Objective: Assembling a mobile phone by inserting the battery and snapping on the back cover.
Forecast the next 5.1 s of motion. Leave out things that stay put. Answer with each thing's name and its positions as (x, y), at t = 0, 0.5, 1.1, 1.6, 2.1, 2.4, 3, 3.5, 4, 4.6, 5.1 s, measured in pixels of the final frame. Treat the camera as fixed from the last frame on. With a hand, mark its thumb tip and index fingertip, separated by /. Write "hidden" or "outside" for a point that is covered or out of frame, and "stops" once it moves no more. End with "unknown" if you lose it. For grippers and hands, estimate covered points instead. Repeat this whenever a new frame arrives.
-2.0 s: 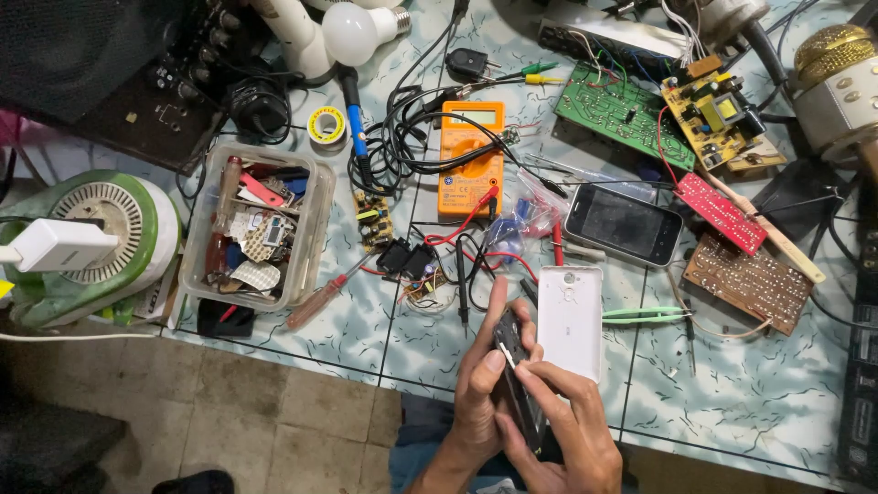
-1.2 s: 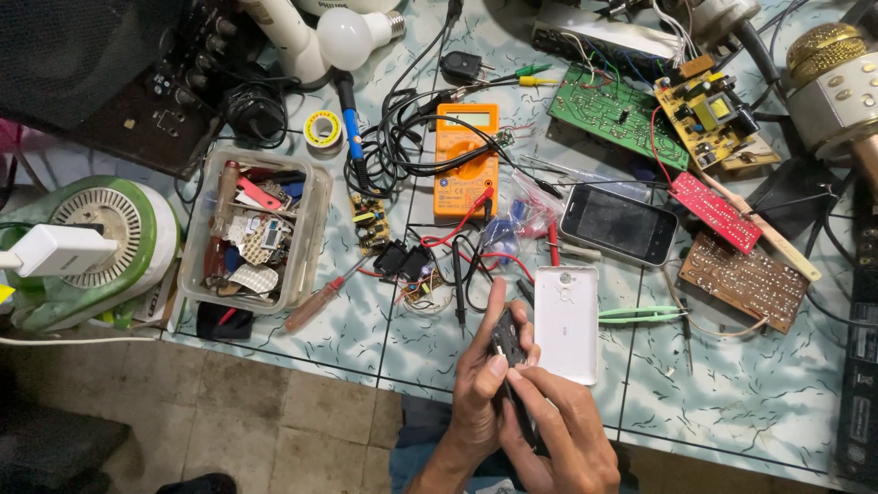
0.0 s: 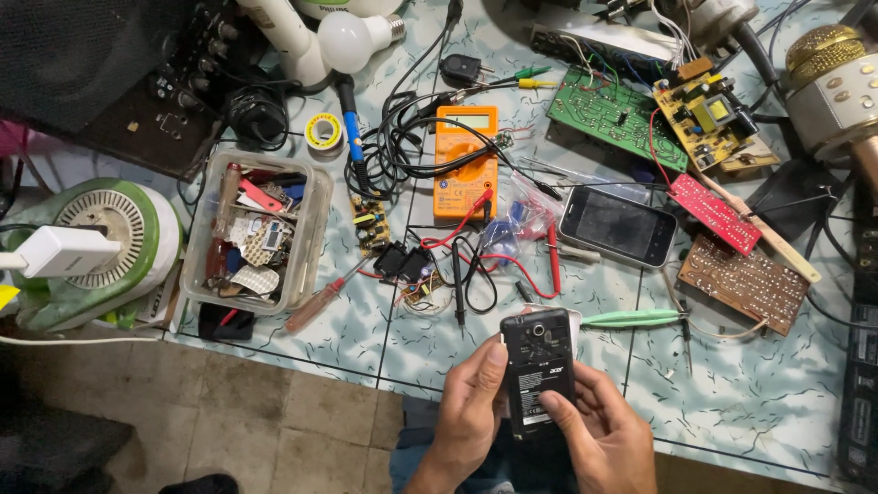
black Acer phone with open back: (540, 373) (542, 385) (550, 379) (548, 384) (553, 387) (556, 392) (559, 396) (562, 397) (568, 411) (559, 426) (556, 427)
left hand: (501, 348)/(535, 327) (501, 364)/(532, 384) (506, 361)/(512, 351) (505, 368)/(505, 368) (507, 373)/(511, 372) (511, 381)/(512, 382) (515, 376)/(517, 382) (517, 378)/(522, 375) (537, 397)/(541, 359) (551, 429)/(563, 351) (551, 431)/(560, 355)
right hand: (545, 398)/(560, 361) (556, 406)/(560, 367) (559, 402)/(572, 364) (557, 406)/(575, 372) (560, 410)/(583, 376) (565, 415)/(587, 382) (568, 416)/(598, 379) (570, 416)/(598, 375) (581, 426)/(583, 379) (569, 439)/(545, 395) (568, 444)/(545, 397)

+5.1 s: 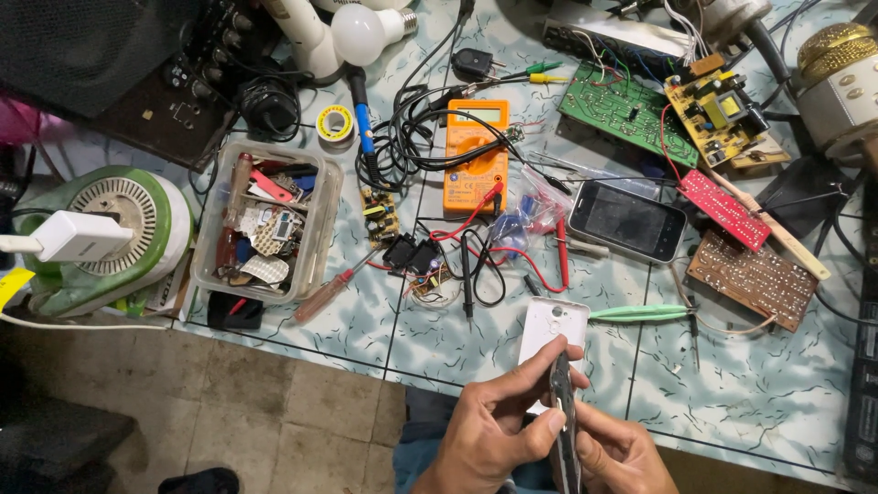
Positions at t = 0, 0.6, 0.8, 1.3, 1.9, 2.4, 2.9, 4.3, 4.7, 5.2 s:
black Acer phone with open back: (564, 419) (563, 415) (563, 414) (566, 405) (565, 402) (566, 393) (581, 369) (578, 351) (580, 351) (570, 358)
left hand: (562, 419)/(570, 345) (551, 399)/(569, 345) (555, 398)/(574, 341) (549, 403)/(568, 330) (550, 401)/(563, 324) (549, 391)/(569, 328) (575, 404)/(591, 334) (599, 369)/(623, 333) (606, 369)/(624, 343) (589, 383)/(603, 354)
right hand: (575, 437)/(551, 391) (573, 431)/(549, 386) (571, 430)/(554, 383) (574, 431)/(560, 387) (573, 428)/(562, 384) (563, 423)/(563, 383) (635, 405)/(636, 330) (618, 367)/(637, 352) (623, 372)/(632, 358) (610, 379)/(617, 365)

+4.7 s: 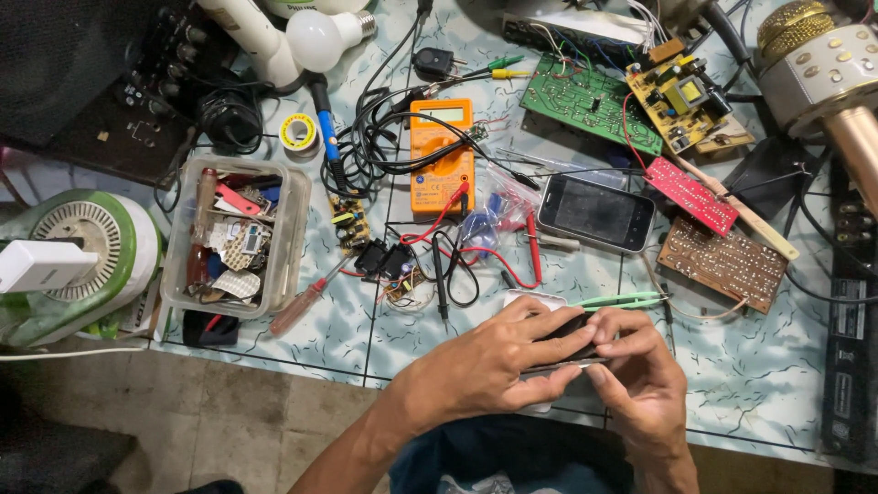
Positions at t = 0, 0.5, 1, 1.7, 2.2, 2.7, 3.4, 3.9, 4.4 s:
black Acer phone with open back: (551, 351) (542, 359) (531, 347) stops
left hand: (576, 369)/(592, 341) (558, 384)/(571, 354) (553, 365)/(547, 362) (535, 353)/(547, 362) (555, 364)/(544, 353) (556, 356)/(544, 349) (555, 354)/(543, 338) stops
right hand: (596, 369)/(603, 355) (583, 377)/(590, 362) (573, 372)/(582, 356) (580, 365)/(572, 363) (691, 321)/(696, 319) (660, 321)/(680, 317) (677, 315)/(674, 329) (695, 316)/(690, 333) (571, 289)/(570, 279)

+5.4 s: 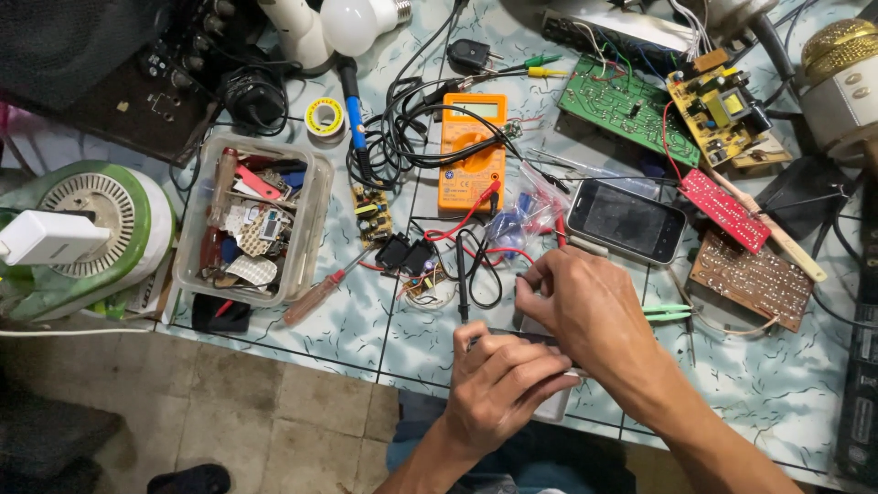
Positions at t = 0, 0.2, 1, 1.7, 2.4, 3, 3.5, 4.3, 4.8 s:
black Acer phone with open back: (535, 351) (544, 355) (551, 355) (547, 356) (547, 358) (549, 359) (548, 356) (550, 356) (555, 358)
small black precision screwdriver: (534, 284) (544, 279) (666, 406) (634, 403) (630, 400) (640, 399) (639, 395) (640, 401) (623, 410)
right hand: (521, 287)/(538, 296) (525, 276)/(533, 273) (654, 420)/(654, 385) (632, 415)/(614, 400) (630, 430)/(616, 411) (641, 416)/(626, 399) (656, 417)/(637, 401) (640, 427)/(624, 408) (599, 428)/(597, 415)

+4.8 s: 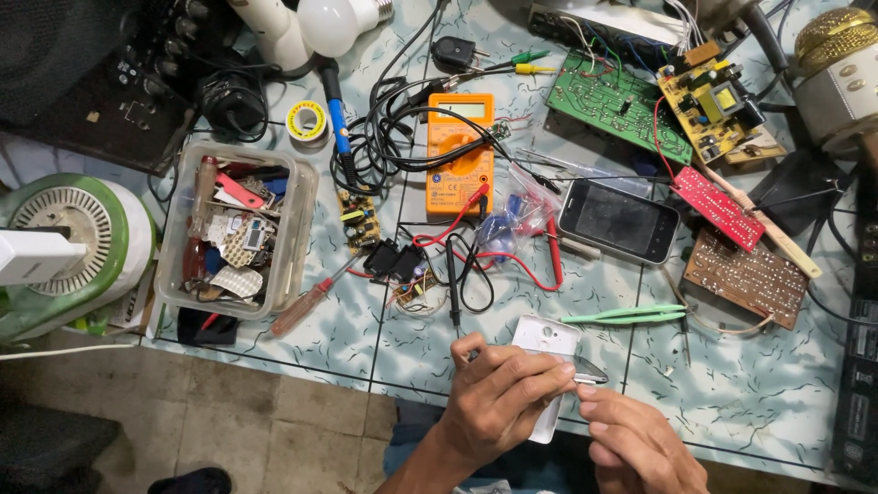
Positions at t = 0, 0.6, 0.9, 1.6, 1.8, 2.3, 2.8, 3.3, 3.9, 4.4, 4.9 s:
black Acer phone with open back: (550, 368) (549, 365) (551, 366) (548, 369) (548, 367) (552, 366) (561, 350) (562, 343) (558, 339) (554, 338) (551, 333)
small black precision screwdriver: (620, 423) (651, 416) (632, 418) (647, 420) (631, 423) (674, 399) (668, 363) (644, 341) (628, 327) (614, 312) (596, 286)
left hand: (561, 380)/(570, 370) (568, 381)/(574, 374) (566, 381)/(572, 374) (568, 381)/(573, 377) (565, 385)/(572, 377) (573, 372)/(573, 372) (577, 326)/(574, 330) (591, 350)/(574, 311) (590, 359)/(566, 311) (587, 360)/(557, 306) (587, 361)/(551, 303)
right hand: (597, 439)/(594, 425) (661, 432)/(641, 413) (626, 434)/(608, 423) (640, 422)/(619, 409) (616, 433)/(601, 420) (686, 408)/(672, 395) (672, 360)/(662, 362) (642, 333)/(631, 337) (618, 320)/(607, 322) (612, 303)/(600, 308) (597, 275)/(586, 294)

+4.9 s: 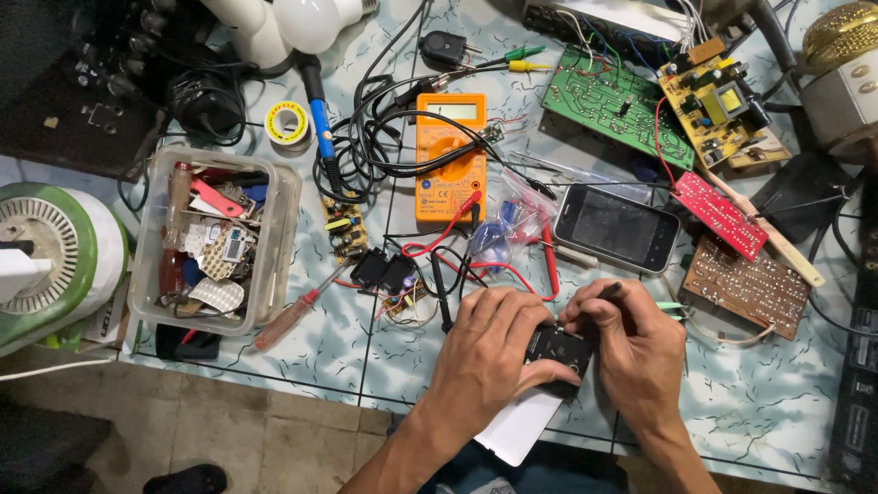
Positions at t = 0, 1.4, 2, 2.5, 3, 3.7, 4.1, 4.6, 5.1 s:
black Acer phone with open back: (546, 351) (543, 353) (548, 360) (553, 363) (555, 362) (555, 359) (557, 362) (560, 364) (558, 357)
small black precision screwdriver: (593, 302) (568, 286) (595, 289) (577, 296) (577, 293) (564, 304) (574, 289) (566, 296) (566, 285)
left hand: (583, 381)/(546, 321) (580, 380)/(542, 321) (585, 384)/(542, 326) (595, 429)/(540, 331) (593, 420)/(540, 328) (596, 416)/(540, 321) (595, 416)/(539, 328) (597, 421)/(544, 322) (586, 411)/(544, 317)
right hand: (594, 291)/(582, 309) (561, 286)/(565, 304) (593, 285)/(586, 292) (575, 291)/(573, 300) (580, 288)/(575, 301) (572, 304)/(584, 314) (567, 293)/(571, 302) (554, 297)/(545, 273) (557, 290)/(552, 271)

